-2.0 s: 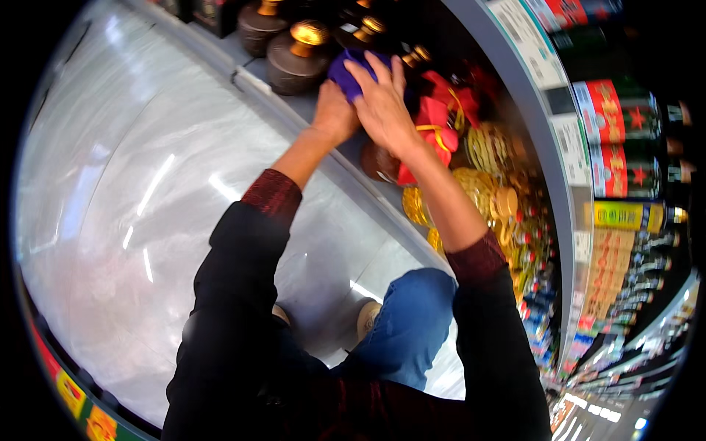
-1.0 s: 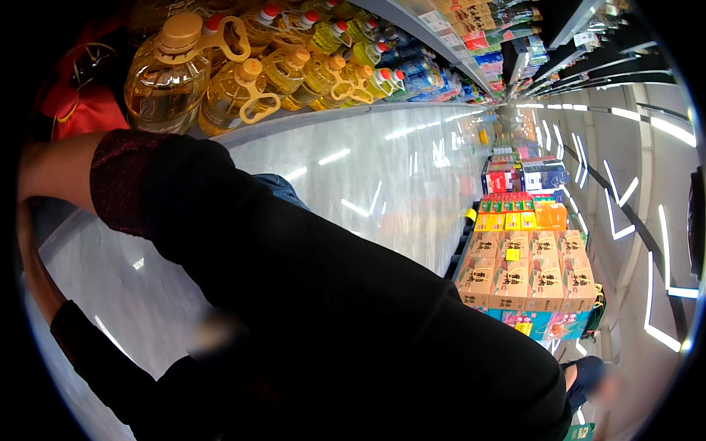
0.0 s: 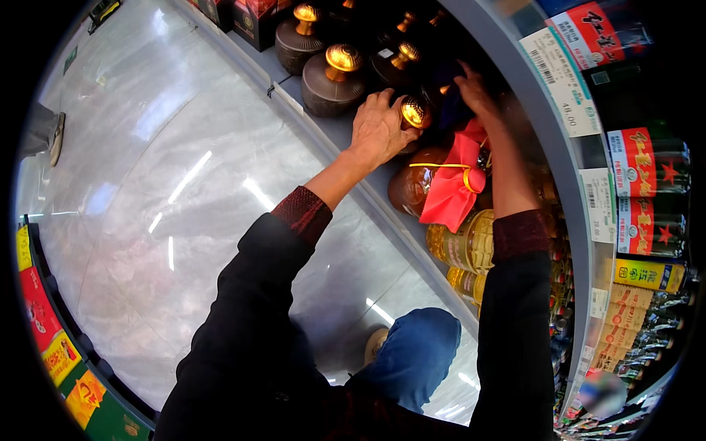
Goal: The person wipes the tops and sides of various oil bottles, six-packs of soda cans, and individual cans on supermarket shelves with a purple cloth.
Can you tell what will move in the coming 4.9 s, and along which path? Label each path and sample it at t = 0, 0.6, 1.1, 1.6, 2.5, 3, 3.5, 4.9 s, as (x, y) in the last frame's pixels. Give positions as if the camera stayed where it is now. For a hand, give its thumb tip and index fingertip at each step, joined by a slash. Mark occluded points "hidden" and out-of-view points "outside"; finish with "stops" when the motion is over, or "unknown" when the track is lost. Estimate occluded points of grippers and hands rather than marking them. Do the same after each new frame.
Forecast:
purple cloth: (450, 101) (450, 113) (391, 96) (398, 88) (446, 166) (397, 303) (476, 361) (522, 296)
left hand: (417, 131)/(405, 94) (414, 135)/(403, 101) (409, 124)/(401, 95) (407, 129)/(400, 104) (410, 119)/(395, 88) (386, 90)/(354, 72) (368, 94)/(359, 70) (505, 306)/(509, 294)
right hand: (447, 75)/(456, 59) (465, 66)/(473, 66) (407, 96)/(403, 81) (408, 106)/(412, 84) (510, 155)/(480, 137) (403, 299)/(395, 282) (486, 364)/(482, 339) (523, 305)/(526, 291)

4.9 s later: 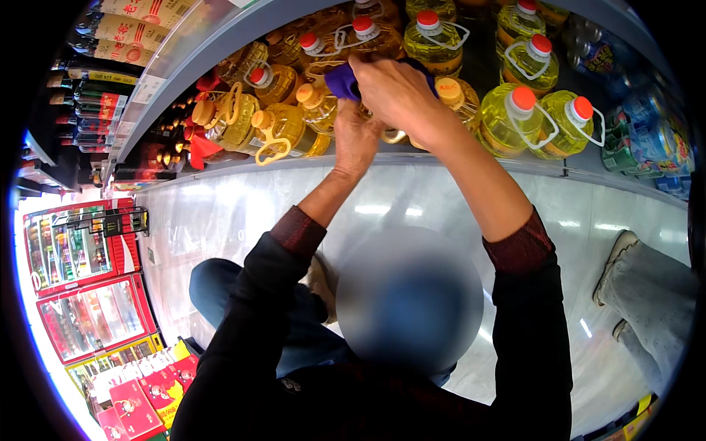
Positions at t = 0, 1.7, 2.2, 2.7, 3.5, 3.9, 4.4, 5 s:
purple cloth: (349, 80) (344, 42) (319, 92) (346, 47) (267, 107) (267, 106) (364, 35) (383, 39)
small oil bottle with yellow cap and handle: (320, 108) (320, 108) (320, 108) (320, 108) (320, 108) (320, 108) (320, 108) (334, 106)
left hand: (383, 107)/(370, 93) (342, 129)/(319, 95) (345, 140)/(327, 125) (338, 138)/(321, 98) (347, 152)/(340, 109) (344, 161)/(340, 124) (331, 119)/(319, 86) (301, 100)/(311, 79)
right hand: (371, 82)/(365, 67) (348, 24)/(346, 13) (326, 101)/(318, 77) (334, 32)/(338, 35) (277, 116)/(259, 102) (279, 111)/(264, 88) (340, 5)/outside (369, 26)/outside

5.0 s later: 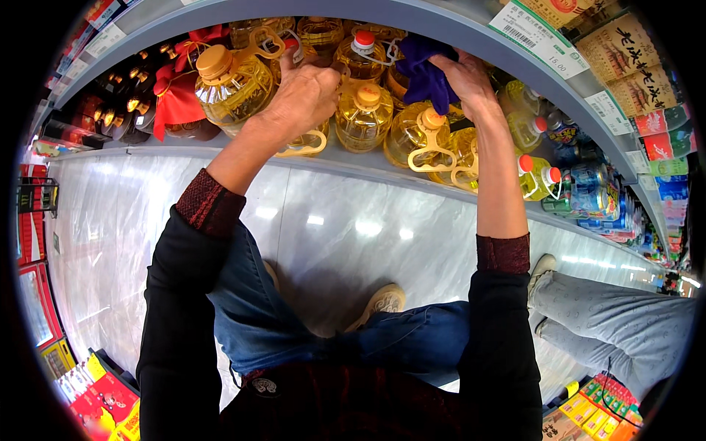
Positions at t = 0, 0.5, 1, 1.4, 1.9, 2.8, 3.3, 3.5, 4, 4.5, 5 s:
purple cloth: (426, 71) (418, 69) (415, 70) (467, 71) (395, 65) (428, 86) (402, 61) (398, 55) (500, 98) (444, 64) (449, 61)
left hand: (324, 95)/(339, 77) (326, 87)/(327, 72) (334, 114)/(320, 106) (358, 88)/(345, 91) (370, 55)/(367, 38) (383, 67)/(406, 49) (382, 73)/(392, 59) (378, 73)/(389, 55) (373, 74)/(394, 48) (367, 75)/(389, 48) (366, 71)/(385, 47)
right hand: (426, 56)/(440, 36) (419, 58)/(424, 34) (416, 57)/(423, 34) (489, 48)/(487, 47) (409, 68)/(398, 42) (443, 103)/(420, 86) (413, 65)/(415, 45) (412, 59)/(414, 54) (475, 53)/(475, 49) (452, 71)/(454, 68) (452, 69)/(454, 69)

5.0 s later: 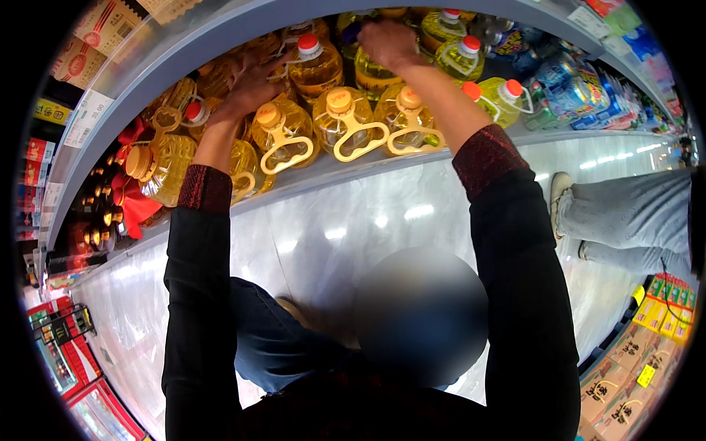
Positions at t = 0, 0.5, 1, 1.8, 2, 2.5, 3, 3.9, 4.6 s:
purple cloth: (351, 34) (473, 32) (438, 49) (492, 65) (436, 99) (462, 65) (487, 83) (499, 98) (572, 86)
left hand: (281, 88)/(287, 56) (284, 72)/(278, 40) (398, 66)/(390, 35) (381, 70)/(389, 40) (382, 70)/(391, 40) (383, 69)/(394, 40) (383, 66)/(393, 38) (381, 65)/(389, 40) (389, 64)/(390, 21)
right hand: (357, 40)/(361, 38) (483, 8)/(484, 3) (448, 46)/(435, 34) (494, 63)/(480, 52) (440, 114)/(443, 91) (480, 63)/(474, 61) (482, 98)/(491, 71) (480, 113)/(517, 94) (600, 84)/(577, 67)

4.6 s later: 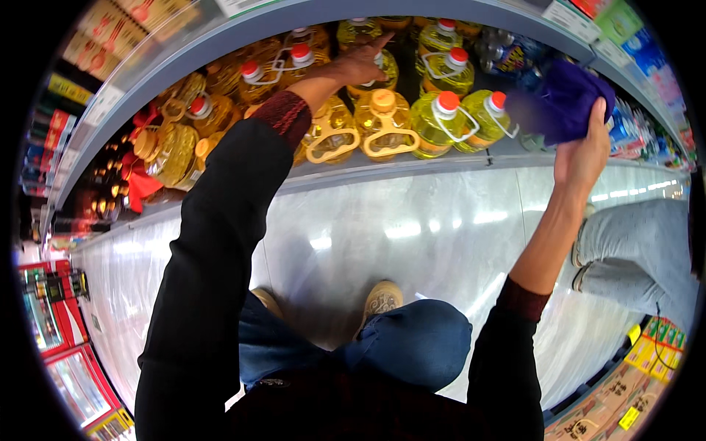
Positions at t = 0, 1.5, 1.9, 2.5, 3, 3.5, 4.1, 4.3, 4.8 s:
purple cloth: (563, 101) (426, 174) (249, 167) (146, 179) (166, 159) (189, 185) (156, 153) (160, 165) (209, 195)
left hand: (384, 76)/(388, 34) (390, 120)/(392, 99) (193, 127)/(276, 140) (134, 192)/(142, 167) (156, 145)/(164, 135) (194, 194)/(193, 188) (156, 147)/(150, 139) (168, 148)/(152, 141) (205, 201)/(185, 185)
right hand: (592, 98)/(571, 82) (477, 160)/(435, 135) (242, 181)/(248, 123) (139, 142)/(149, 119) (137, 147)/(155, 139) (146, 151)/(156, 135) (135, 138)/(149, 130) stops

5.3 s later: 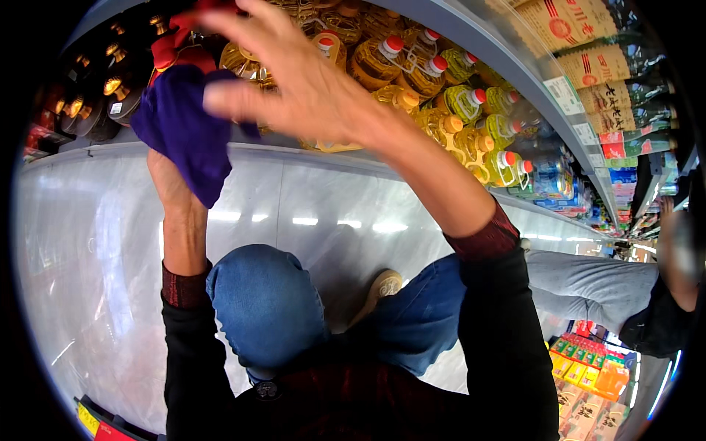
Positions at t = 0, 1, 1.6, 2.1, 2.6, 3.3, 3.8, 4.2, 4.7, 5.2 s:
purple cloth: (190, 127) (511, 161) (546, 150) (547, 185) (548, 174) (551, 200) (554, 190) (543, 174) (535, 173) (559, 176)
shrink-wrapped six-pack of blue soda cans: (548, 176) (548, 176) (548, 176) (543, 179) (542, 172) (548, 182) (546, 174) (544, 167) (540, 165) (549, 168)
left hand: (167, 116)/(188, 84) (463, 164)/(450, 156) (538, 198)/(526, 184) (538, 179)/(552, 146) (538, 176)/(549, 145) (549, 186)/(557, 159) (555, 165)/(546, 155) (556, 161)/(539, 155) (554, 161)/(536, 154) (554, 154)/(541, 152)
right hand: (210, 121)/(210, 21) (538, 161)/(521, 128) (548, 155)/(554, 146) (557, 172)/(562, 166) (550, 165)/(557, 159) (565, 178)/(566, 181) (569, 170)/(563, 167) (558, 163)/(548, 154) (553, 162)/(544, 152) (568, 167)/(563, 158)

